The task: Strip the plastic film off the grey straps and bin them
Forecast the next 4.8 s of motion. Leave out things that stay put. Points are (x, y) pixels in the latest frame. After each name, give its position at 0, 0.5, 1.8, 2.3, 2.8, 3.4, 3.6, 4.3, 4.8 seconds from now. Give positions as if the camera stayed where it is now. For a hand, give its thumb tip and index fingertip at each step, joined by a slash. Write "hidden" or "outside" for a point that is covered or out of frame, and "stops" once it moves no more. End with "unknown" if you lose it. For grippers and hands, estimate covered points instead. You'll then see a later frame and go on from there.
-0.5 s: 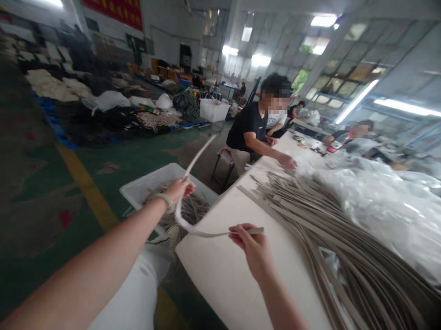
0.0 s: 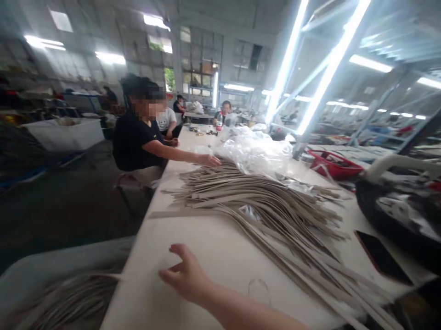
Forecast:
clear plastic film sleeve: (248, 213) (245, 208) (176, 266) (193, 256) (196, 270) (186, 288) (183, 281) (176, 290) (188, 286)
grey strap: hidden hidden hidden (263, 232) (277, 215) (238, 208) (227, 235) (229, 252) (267, 205)
right hand: (160, 279)/(170, 250) (249, 209)/(249, 214) (208, 296)/(189, 290) (264, 245)/(268, 244) (278, 215)/(275, 225) (236, 237)/(244, 248) (238, 264)/(249, 267) (261, 289)/(266, 315) (246, 224)/(250, 218)

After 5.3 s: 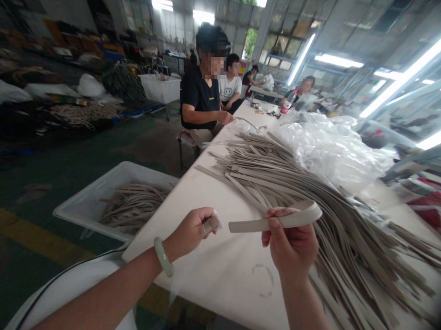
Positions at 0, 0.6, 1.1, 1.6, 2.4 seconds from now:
clear plastic film sleeve: (209, 230) (212, 239) (215, 254) (198, 275) (193, 288)
grey strap: (311, 211) (302, 220) (286, 224) (261, 236) (246, 244)
left hand: (222, 217)/(215, 231) (229, 235)/(218, 243) (235, 254)/(227, 257) (238, 256)/(229, 263) (236, 265)/(226, 268)
right hand: (271, 218)/(277, 216) (262, 226)/(268, 223) (244, 238)/(246, 241) (240, 235)/(222, 228) unknown

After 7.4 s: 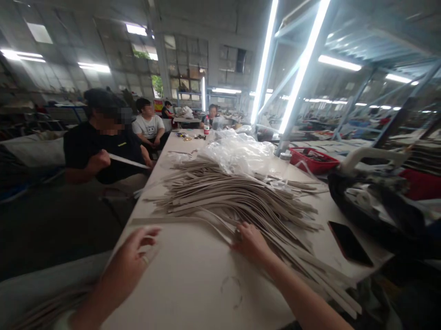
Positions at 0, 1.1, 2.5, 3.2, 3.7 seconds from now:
clear plastic film sleeve: hidden (180, 262) (126, 269) (163, 272) (166, 284)
left hand: (158, 246)/(156, 233) (123, 286)/(118, 292) (36, 282)/(33, 267) (170, 264)/(168, 277) (177, 271)/(170, 290)
right hand: (234, 241)/(236, 234) (242, 212)/(240, 211) (195, 240)/(200, 247) (216, 269)/(218, 260) (267, 249)/(268, 247)

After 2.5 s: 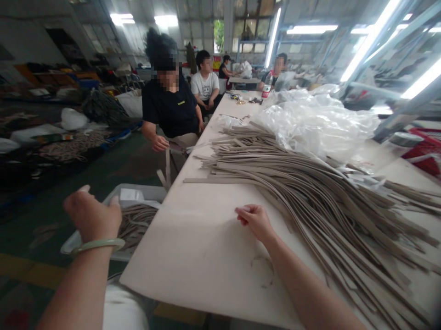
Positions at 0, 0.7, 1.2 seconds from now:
clear plastic film sleeve: (176, 209) (203, 224) (204, 236)
left hand: (124, 194)/(122, 184) (209, 220)/(206, 230) (215, 231)/(207, 242)
right hand: (235, 208)/(238, 216) (251, 244)/(255, 236) (319, 251)/(321, 250)

